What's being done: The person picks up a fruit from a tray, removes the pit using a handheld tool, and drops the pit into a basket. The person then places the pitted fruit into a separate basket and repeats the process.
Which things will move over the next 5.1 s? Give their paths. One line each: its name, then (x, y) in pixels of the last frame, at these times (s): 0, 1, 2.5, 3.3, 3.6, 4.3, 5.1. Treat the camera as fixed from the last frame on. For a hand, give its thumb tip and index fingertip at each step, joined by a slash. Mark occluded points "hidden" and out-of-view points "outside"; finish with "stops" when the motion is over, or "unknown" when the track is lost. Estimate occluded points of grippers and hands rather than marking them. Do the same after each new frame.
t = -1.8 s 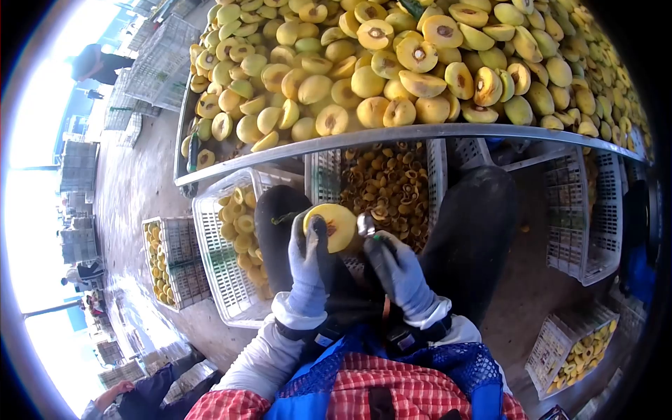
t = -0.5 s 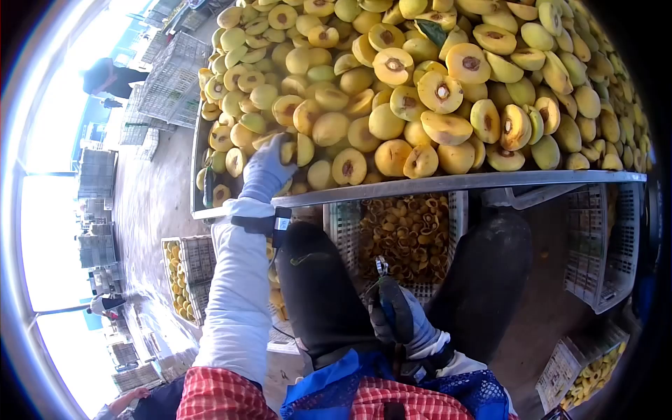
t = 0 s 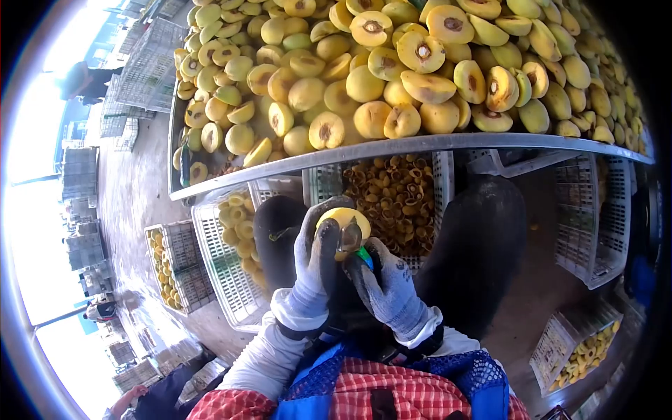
pitting tool with green and blue handle: (361, 253) (379, 267) (361, 297) (353, 285) (360, 262) (366, 257) (374, 265)
yellow peach half: (344, 229) (363, 276) (341, 279) hidden hidden hidden hidden
yellow peach half: (239, 139) (239, 139) (239, 139) (239, 139) (239, 133) (344, 233) (346, 241)
left hand: (332, 221)/(342, 206) (359, 257)/(349, 228) (358, 259)/(360, 244) (216, 216)/(204, 210) (255, 139)/(231, 123) (338, 235)/(340, 205) (353, 242)/(346, 220)
right hand: (353, 265)/(359, 252) (374, 285)/(372, 260) (365, 281)/(366, 309) (363, 272)/(348, 305) (367, 258)/(352, 285) (355, 271)/(361, 256) (364, 279)/(359, 260)

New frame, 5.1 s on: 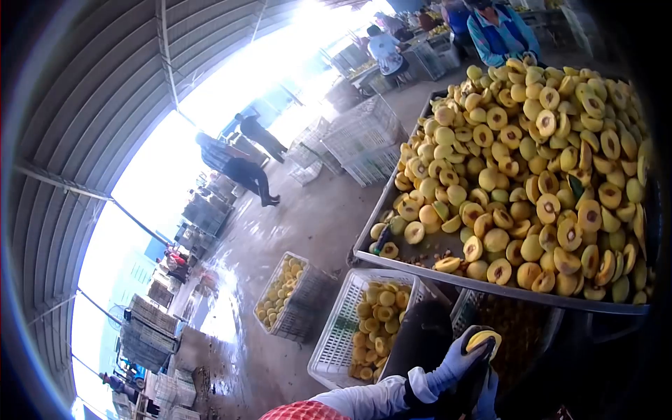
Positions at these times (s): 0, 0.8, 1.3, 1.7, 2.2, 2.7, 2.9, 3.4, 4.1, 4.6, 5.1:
pitting tool with green and blue handle: (494, 360) (498, 366) (486, 379) (482, 377) (492, 360) (487, 347) (480, 358) (478, 368) (488, 383) (485, 356) (495, 343)
yellow peach half: (483, 343) (501, 350) (494, 355) (427, 333) hidden hidden hidden hidden hidden hidden hidden
yellow peach half: (447, 264) (447, 264) (447, 264) (447, 264) (460, 255) (471, 333) (481, 341) (485, 353) (485, 356) hidden hidden
yellow peach half: (472, 249) (472, 249) (472, 249) (472, 249) (472, 249) (472, 249) (472, 249) (472, 249) (472, 249) (472, 249) (494, 325)
peach pit: hidden hidden hidden (488, 360) (498, 347) hidden hidden hidden hidden hidden hidden
left hand: (489, 344)/(490, 330) (507, 351)/(514, 339) (499, 351)/(506, 344) (429, 325)/(430, 316) (462, 264)/(453, 248) (477, 323)/(479, 323) (477, 327)/(484, 329) (482, 346)/(489, 337) (480, 338)/(490, 347) (474, 258)/(466, 236) (497, 312)/(497, 307)
right hand: (474, 376)/(477, 363) (499, 374)/(479, 383) (495, 372)/(482, 389) (493, 370)/(473, 385) (498, 355)/(479, 371) (481, 353)/(477, 354) (474, 361)/(479, 353) (473, 372)/(471, 369) (498, 374)/(477, 397) (491, 356)/(473, 374) (489, 346)/(488, 345)

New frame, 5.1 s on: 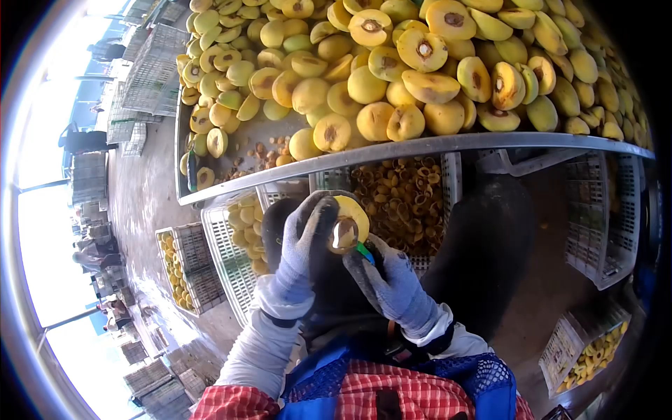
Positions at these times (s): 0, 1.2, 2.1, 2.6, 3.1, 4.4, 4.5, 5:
pitting tool with green and blue handle: (361, 249) (379, 310) (374, 243) (379, 256) (376, 272) (403, 226) (388, 234) (391, 265)
yellow peach half: (346, 222) (372, 267) hidden hidden hidden hidden hidden hidden
yellow peach half: (304, 144) (304, 144) (303, 134) (364, 238) (367, 258) hidden hidden hidden
yellow peach half: (332, 133) (332, 133) (332, 133) (332, 133) (332, 133) (348, 166) (366, 198) (371, 233)
left hand: (335, 209)/(337, 195) (377, 260)/(383, 247) (311, 144)/(296, 115) (358, 239)/(356, 198) (374, 262)/(373, 231) (353, 163)/(334, 144) (370, 198)/(347, 163) (364, 242)/(357, 216)
right hand: (353, 260)/(353, 253) (382, 303)/(367, 328) (380, 251)/(362, 271) (366, 277)/(367, 254) (364, 309)/(354, 298) (387, 243)/(383, 241) (380, 249)/(385, 236) (382, 278)/(381, 257)

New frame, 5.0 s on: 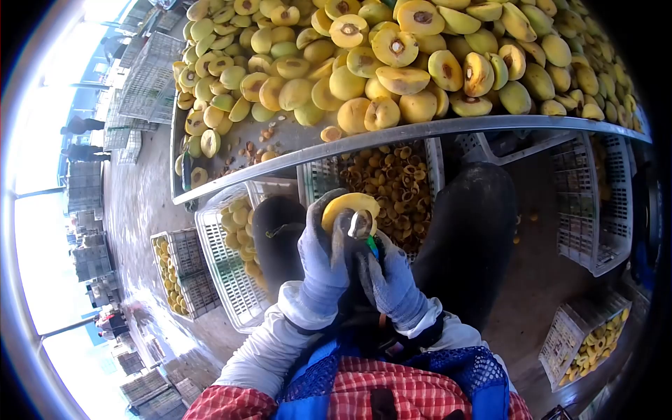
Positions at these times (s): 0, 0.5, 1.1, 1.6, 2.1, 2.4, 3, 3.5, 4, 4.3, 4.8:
pitting tool with green and blue handle: (370, 241) (368, 246) (368, 282) (346, 239) (380, 224) (370, 213) (370, 217) (378, 210) (350, 225) (353, 238) (375, 250)
yellow peach half: (351, 213) (353, 225) (365, 232) (322, 246) hidden hidden hidden hidden hidden hidden hidden
yellow peach half: hidden hidden hidden hidden hidden hidden (270, 130) (271, 115) (332, 201) (340, 215) (331, 234)
left hand: (342, 217)/(335, 195) (342, 229)/(338, 209) (365, 231)/(370, 206) (316, 248)/(315, 226) (242, 245)/(230, 231) (257, 80)/(241, 66) (270, 145)/(268, 116) (278, 123)/(268, 106) (323, 194)/(324, 181) (332, 204)/(332, 185) (294, 214)/(334, 210)
right hand: (361, 253)/(360, 235) (363, 265)/(362, 239) (371, 261)/(352, 289) (338, 258)/(346, 240) (359, 238)/(359, 233) (359, 228)/(357, 214) (360, 230)/(360, 210) (369, 217)/(367, 206) (342, 234)/(345, 225) (343, 256)/(347, 246) (384, 238)/(361, 270)

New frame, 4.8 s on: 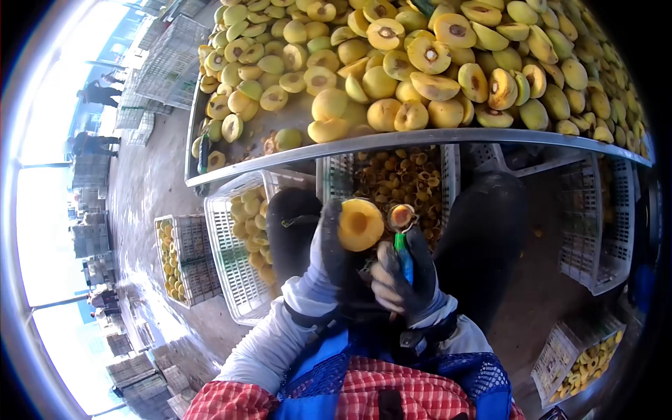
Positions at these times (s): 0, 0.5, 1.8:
pitting tool with green and blue handle: (401, 243) (364, 245) (371, 233)
yellow peach half: (329, 130) (329, 130) (360, 203)
left hand: (324, 201)/(362, 201) (338, 236)/(342, 212) (341, 195)/(352, 189)
right hand: (410, 232)/(386, 261) (348, 257)/(353, 242) (363, 242)/(374, 230)

